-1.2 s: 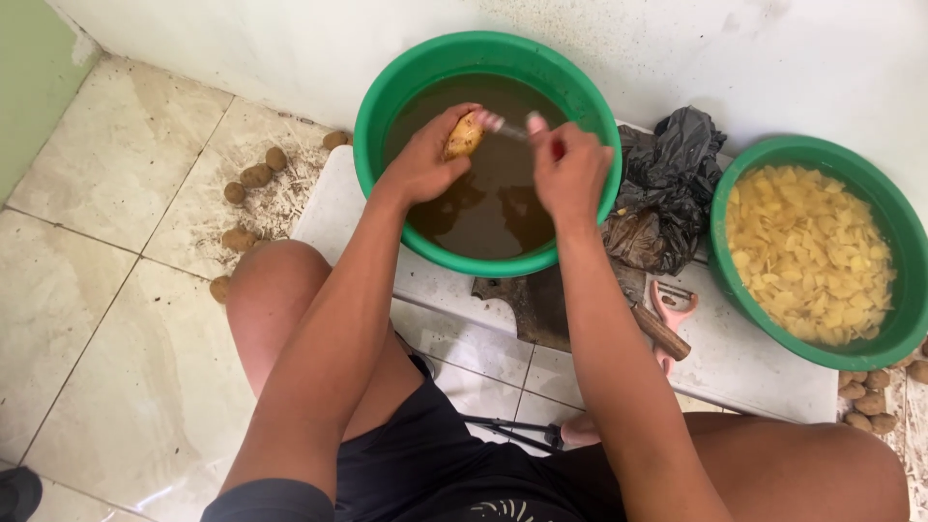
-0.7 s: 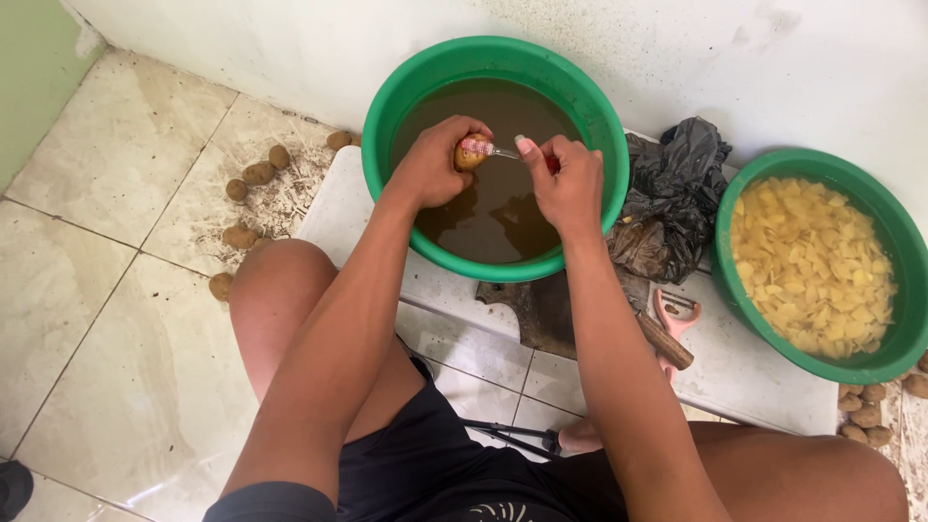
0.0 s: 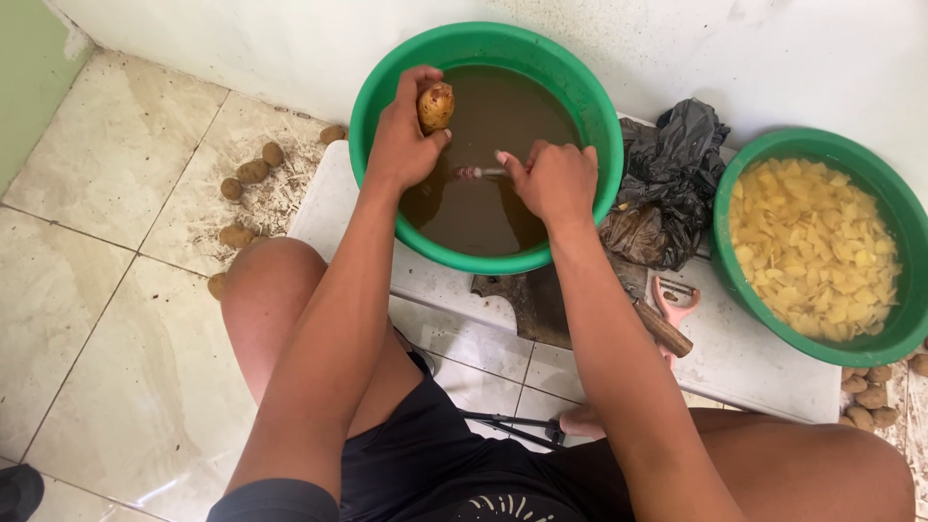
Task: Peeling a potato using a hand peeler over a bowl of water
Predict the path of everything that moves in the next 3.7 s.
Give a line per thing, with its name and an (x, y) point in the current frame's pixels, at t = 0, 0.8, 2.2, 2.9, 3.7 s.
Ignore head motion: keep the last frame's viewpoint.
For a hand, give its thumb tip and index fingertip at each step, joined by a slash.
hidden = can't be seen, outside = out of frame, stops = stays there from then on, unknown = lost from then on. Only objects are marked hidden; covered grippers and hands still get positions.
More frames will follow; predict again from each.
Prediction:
small yellow potato: (435, 106) (455, 125) (461, 146) (459, 139) (459, 132)
pink and clear toothbrush: (492, 173) (513, 127) (508, 138) (511, 151) (533, 127)
left hand: (445, 134)/(444, 82) (462, 154)/(477, 90) (482, 163)/(477, 131) (483, 165)/(489, 131) (480, 137)/(484, 114)
right hand: (502, 149)/(535, 173) (528, 118)/(545, 143) (540, 119)/(545, 149) (547, 122)/(552, 150) (574, 112)/(582, 153)

